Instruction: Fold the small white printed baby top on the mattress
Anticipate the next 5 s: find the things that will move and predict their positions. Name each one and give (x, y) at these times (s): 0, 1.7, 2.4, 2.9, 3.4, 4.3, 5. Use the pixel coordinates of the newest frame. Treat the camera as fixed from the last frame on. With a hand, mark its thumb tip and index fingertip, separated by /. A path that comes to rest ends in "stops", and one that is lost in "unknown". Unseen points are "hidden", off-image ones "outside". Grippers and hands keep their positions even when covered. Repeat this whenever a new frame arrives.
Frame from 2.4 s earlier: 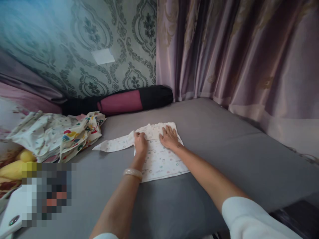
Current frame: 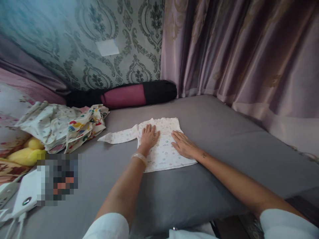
right hand: (173, 144)/(172, 134) (146, 129)/(144, 126) (138, 132)/(141, 126) (138, 132)/(141, 124) (162, 123)/(160, 123) (166, 124)/(165, 119) (172, 126)/(173, 120)

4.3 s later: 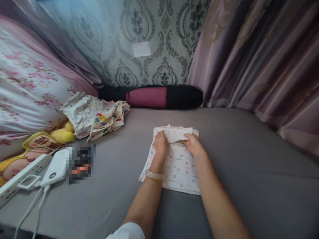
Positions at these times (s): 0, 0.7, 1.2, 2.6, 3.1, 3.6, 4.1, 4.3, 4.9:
left hand: (165, 139)/(166, 130) (160, 141)/(161, 130) (170, 137)/(172, 130) (167, 137)/(163, 131) (169, 139)/(169, 134) (166, 137)/(166, 132) (169, 140)/(168, 133) (169, 139)/(168, 133) (175, 140)/(168, 133)
right hand: (184, 135)/(183, 129) (190, 138)/(192, 131) (182, 135)/(178, 130) (185, 136)/(190, 132) (184, 135)/(189, 131) (184, 132)/(191, 129) (176, 131)/(182, 127) (176, 132)/(181, 127) (183, 129)/(182, 128)

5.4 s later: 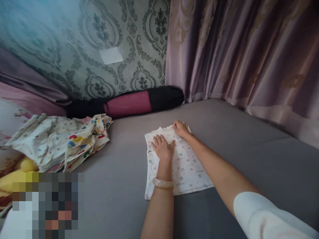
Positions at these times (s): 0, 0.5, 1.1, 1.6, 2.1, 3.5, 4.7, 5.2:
left hand: (173, 140)/(161, 135) (165, 140)/(157, 136) (164, 141)/(157, 135) (153, 137)/(151, 133) (157, 137)/(154, 133) (164, 143)/(159, 136) (153, 184)/(147, 169) (157, 192)/(156, 190)
right hand: (174, 126)/(173, 125) (160, 129)/(158, 128) (160, 128)/(159, 128) (153, 138)/(150, 134) (160, 132)/(159, 127) (181, 137)/(182, 130) (211, 170)/(206, 161) (221, 184)/(214, 179)

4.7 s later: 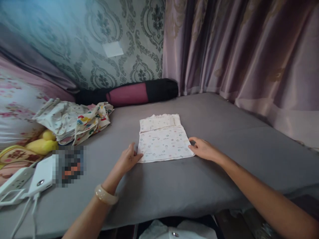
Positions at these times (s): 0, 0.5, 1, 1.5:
small white printed baby top: (163, 138) (163, 138) (162, 131) (160, 126)
left hand: (141, 153)/(138, 144) (142, 155)/(143, 157) (140, 135)/(140, 137) (143, 124)/(144, 124)
right hand: (189, 146)/(188, 141) (192, 154)/(190, 152) (188, 126)/(188, 127) (177, 122)/(176, 116)

